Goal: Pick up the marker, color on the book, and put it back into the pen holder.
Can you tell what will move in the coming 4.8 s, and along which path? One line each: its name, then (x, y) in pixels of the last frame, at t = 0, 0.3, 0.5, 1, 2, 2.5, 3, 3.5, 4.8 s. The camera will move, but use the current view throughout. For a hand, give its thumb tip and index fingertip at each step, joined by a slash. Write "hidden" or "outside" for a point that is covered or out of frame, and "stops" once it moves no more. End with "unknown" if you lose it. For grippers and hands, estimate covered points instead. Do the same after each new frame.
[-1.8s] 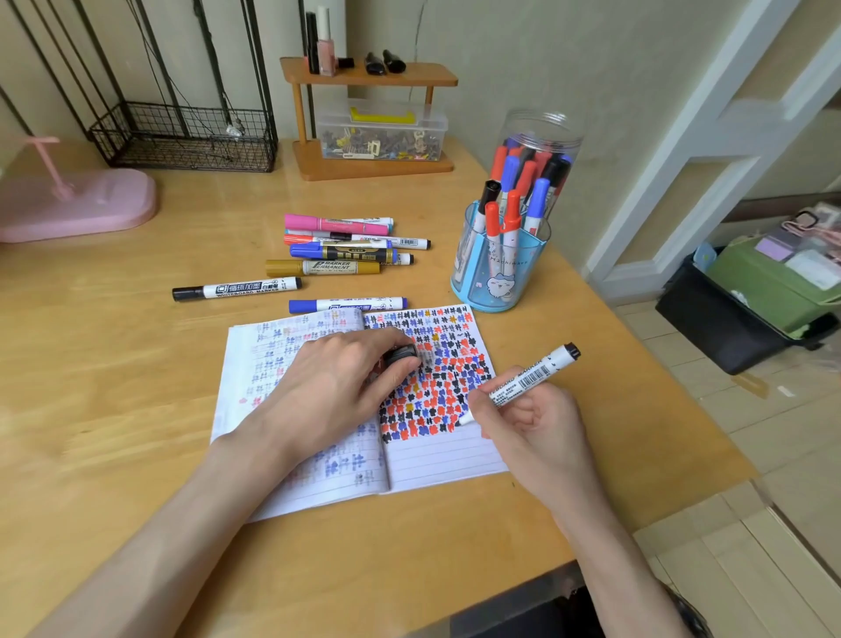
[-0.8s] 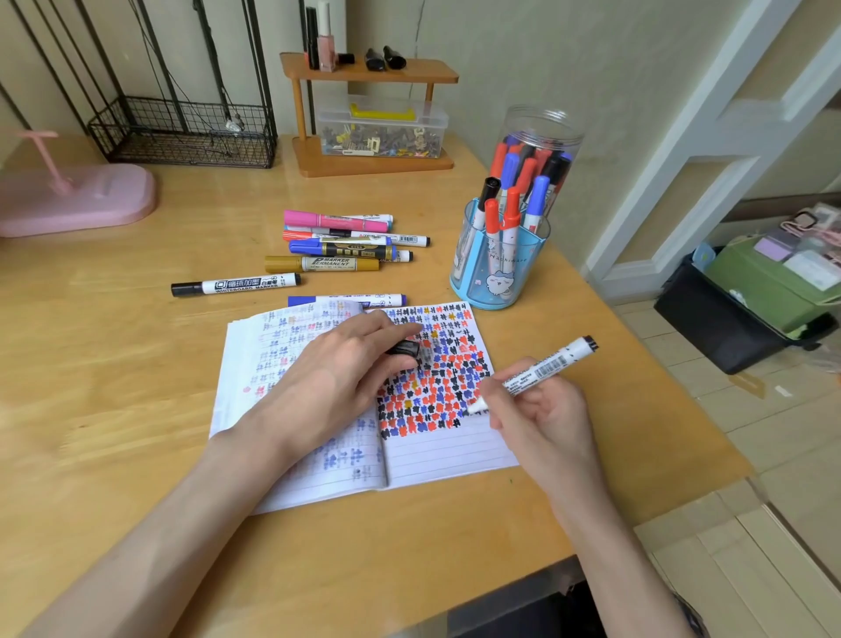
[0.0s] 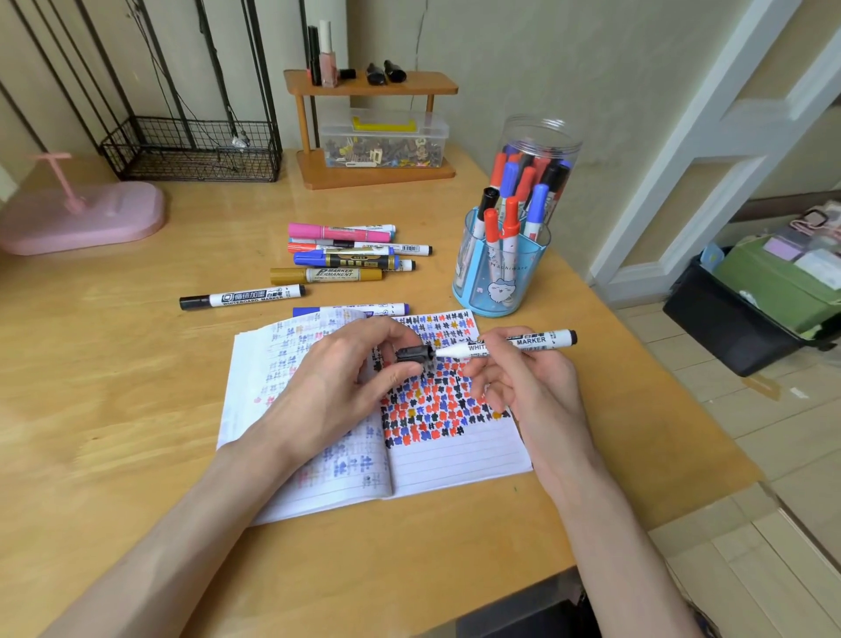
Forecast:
white whiteboard marker with black end: (506, 345) (480, 354) (480, 351) (465, 340) (488, 160) (490, 173) (506, 165) (491, 210) (491, 210)
black marker cap: (414, 354) (410, 356) (408, 354) (405, 345) (522, 111) (521, 132) (518, 139) (497, 196) hidden
left hand: (418, 366)/(415, 351) (414, 363)/(416, 347) (413, 360)/(414, 345) (413, 351)/(414, 335) (419, 345)/(416, 321) (420, 348)/(419, 330) (418, 346)/(420, 329) (416, 343)/(419, 328) (358, 332)/(349, 319)
right hand: (487, 334)/(480, 351) (464, 359)/(459, 346) (460, 358)/(457, 342) (484, 338)/(534, 280) (498, 149)/(518, 141) (503, 157)/(522, 122) (509, 159)/(513, 120) (516, 157)/(497, 199) (392, 308)/(392, 291)

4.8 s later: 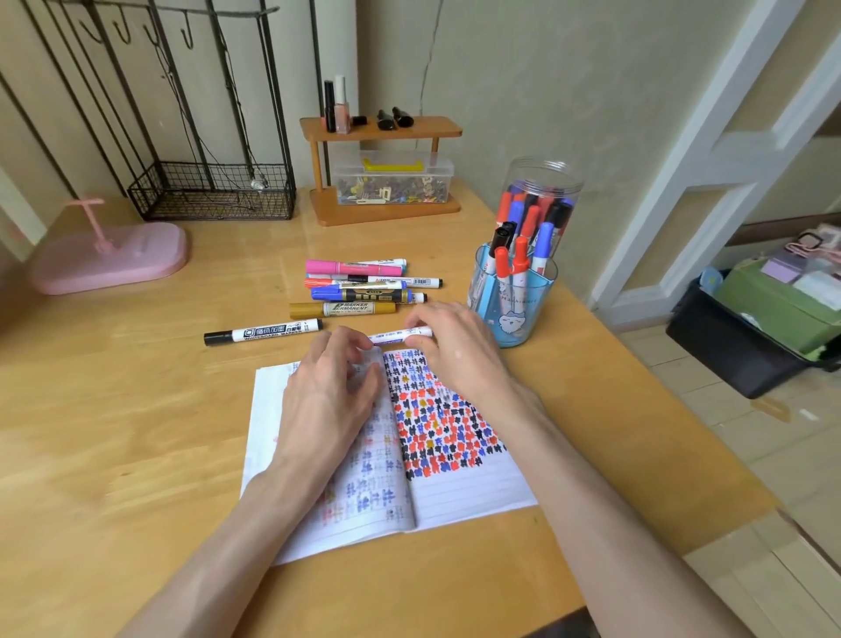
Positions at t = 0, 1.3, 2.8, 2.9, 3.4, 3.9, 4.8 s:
white marker with black end: (264, 332) (254, 340) (520, 376) (521, 384) (525, 383) (528, 392) (542, 398)
black marker cap: (218, 338) (215, 346) (450, 397) (453, 406) (468, 409) (475, 422) (455, 390)
left hand: (376, 365)/(368, 353) (312, 339)/(320, 331) (459, 400)/(459, 416) (462, 408)/(455, 431) (472, 407)/(453, 414) (486, 431)/(461, 446) (466, 400)/(448, 396)
right hand: (407, 341)/(407, 324) (316, 335)/(302, 327) (474, 369)/(470, 400) (477, 378)/(471, 405) (487, 367)/(483, 411) (492, 382)/(488, 426) (498, 398)/(506, 431)

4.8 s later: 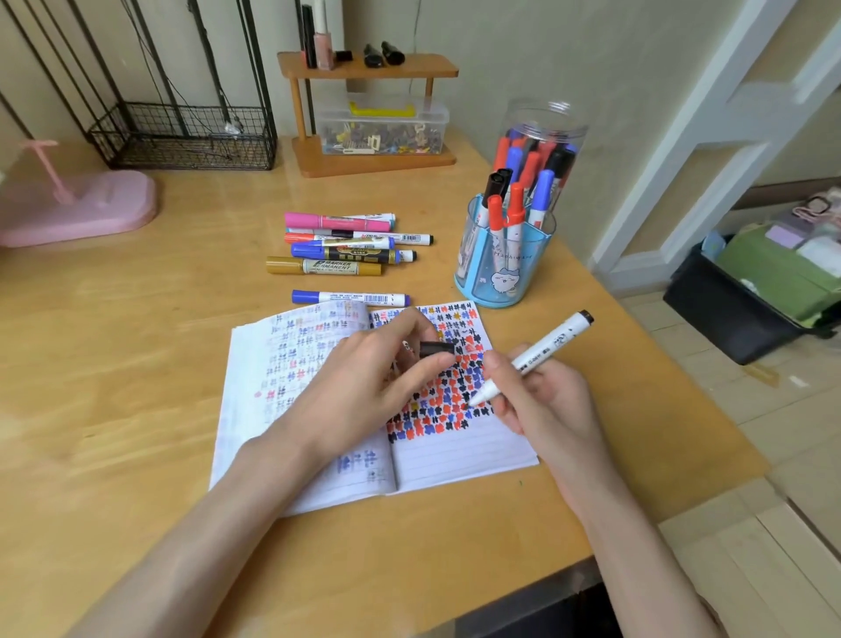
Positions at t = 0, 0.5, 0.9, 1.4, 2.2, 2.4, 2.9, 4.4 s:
white marker with black end: (532, 358) (547, 369) (543, 378) (538, 381) (541, 381) (538, 381) (550, 323) (505, 349)
black marker cap: (438, 349) (437, 361) (438, 359) (437, 364) (436, 367) (439, 371) (429, 351) (433, 355)
left hand: (452, 360)/(433, 356) (449, 369)/(432, 358) (449, 363)/(436, 356) (452, 366)/(435, 358) (454, 368)/(434, 362) (452, 374)/(438, 365) (434, 354)/(435, 346) (435, 354)/(440, 365)
right hand: (487, 358)/(494, 393) (495, 377)/(508, 404) (487, 387)/(496, 399) (485, 391)/(493, 404) (488, 388)/(498, 404) (486, 392)/(495, 407) (512, 311)/(506, 326) (464, 358)/(459, 345)

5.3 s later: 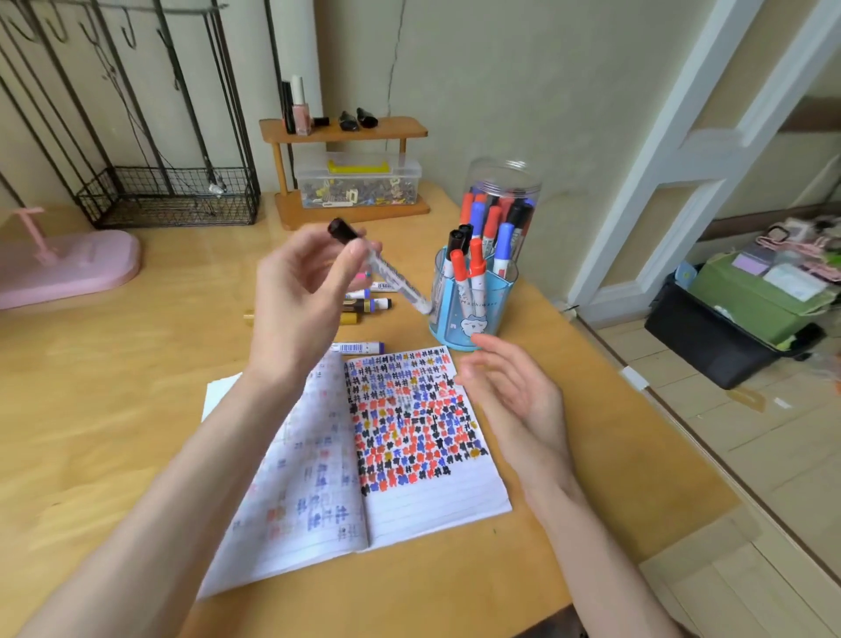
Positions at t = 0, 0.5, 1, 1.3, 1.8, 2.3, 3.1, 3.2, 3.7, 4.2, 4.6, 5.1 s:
white marker with black end: (382, 267) (435, 230) (448, 274) stops
gold paint marker: (342, 318) (342, 318) (342, 318) (342, 318) (303, 319) (303, 328) (448, 385) (453, 389) (473, 387) (508, 415) (514, 432) (527, 428)
black marker cap: (343, 232) (423, 189) (453, 251) stops
gold marker cap: (262, 318) (262, 318) (262, 318) (262, 318) (264, 316) (265, 325) (393, 395) (400, 403) (418, 403) (381, 395) (398, 415) (402, 416)
left hand: (360, 249)/(361, 238) (427, 201)/(427, 195) (459, 265)/(454, 256) (439, 269)/(444, 258) (258, 329)/(272, 311) (254, 342)/(260, 315) (414, 413)/(407, 381) (425, 425)/(414, 392) (421, 409)/(409, 430) (396, 402)/(400, 398) (414, 424)/(417, 407) (418, 426)/(421, 407)
right hand: (465, 368)/(472, 339) (448, 376)/(459, 343) (448, 376)/(459, 344) (450, 378)/(459, 345) (444, 381)/(451, 353) (443, 382)/(451, 354) (448, 372)/(439, 392) (448, 372)/(447, 407) (463, 371)/(456, 398) (485, 402)/(477, 410) (489, 418)/(493, 434) (503, 411)/(494, 431)

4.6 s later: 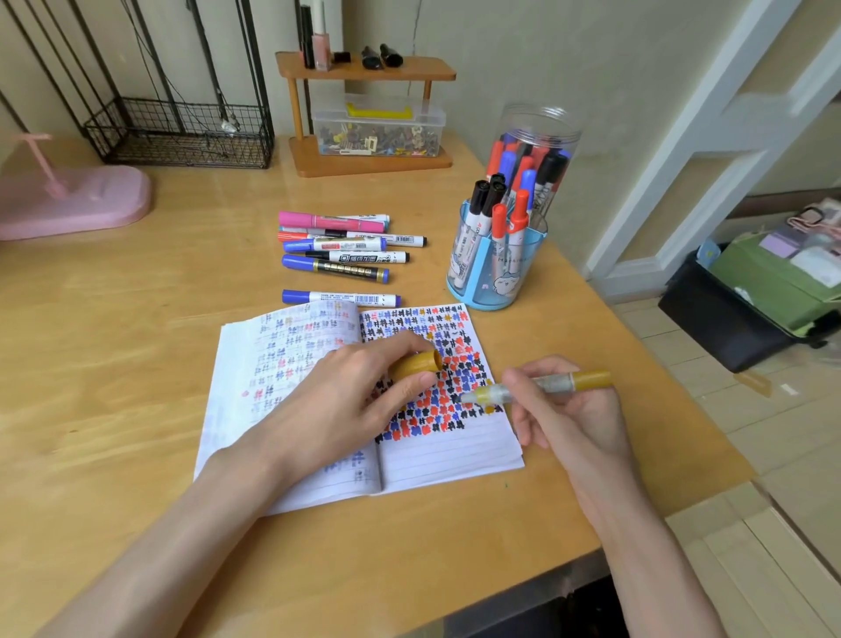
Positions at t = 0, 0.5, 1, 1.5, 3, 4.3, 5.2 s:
gold paint marker: (539, 387) (550, 384) (541, 383) (545, 386) (494, 362) (440, 163) (466, 186)
gold marker cap: (417, 364) (423, 365) (420, 368) (420, 368) (431, 367) (408, 142) (452, 155)
left hand: (432, 375)/(435, 359) (437, 377)/(439, 360) (438, 377)/(439, 360) (437, 378)/(437, 359) (438, 369)/(434, 371) (416, 151)/(405, 127) (445, 168)/(455, 112)
right hand: (508, 375)/(511, 391) (522, 369)/(511, 389) (511, 370)/(508, 400) (514, 375)/(515, 402) (465, 365)/(463, 359) (495, 332)/(500, 314) (498, 332)/(499, 315)

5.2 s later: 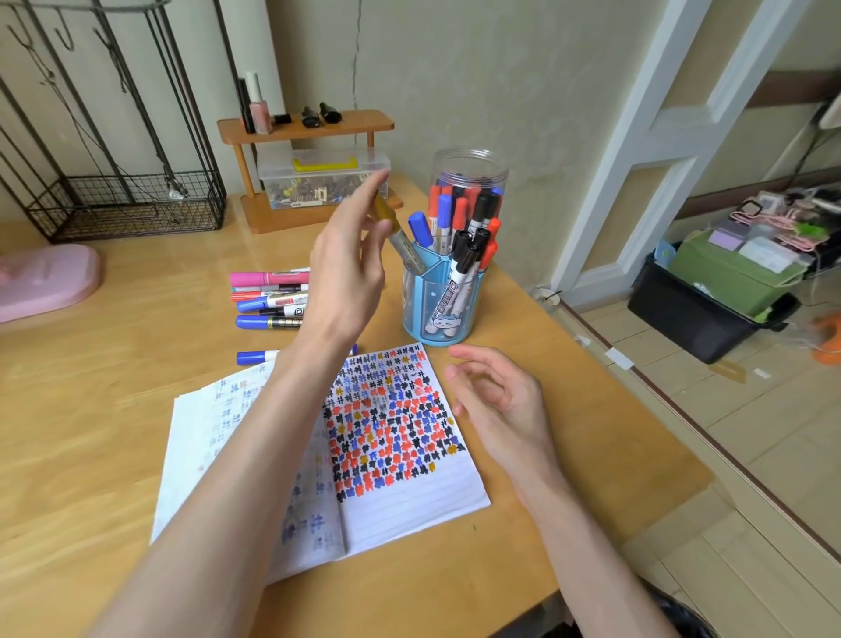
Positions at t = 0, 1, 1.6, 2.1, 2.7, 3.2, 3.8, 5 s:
gold paint marker: (399, 237) (411, 253) stops
black and gold marker with blue end: (279, 322) (279, 322) (291, 324) (447, 384) (490, 416) (491, 424) (490, 428) (486, 399)
gold marker cap: (381, 210) (409, 231) stops
blue marker cap: (251, 321) (251, 321) (251, 323) (395, 395) (389, 408) (378, 413) (380, 421) (393, 421)
left hand: (379, 222)/(380, 170) (242, 369)/(252, 351) (248, 333)/(243, 322) (403, 395)/(402, 392) (399, 408)/(400, 428) (396, 414)/(388, 424) (401, 423)/(396, 415) (403, 431)/(403, 409)
right hand: (450, 371)/(450, 354) (441, 376)/(446, 357) (447, 375)/(448, 358) (437, 355)/(430, 393) (463, 399)/(474, 434) (463, 422)/(471, 440) (457, 424)/(466, 442) (463, 385)/(464, 390)

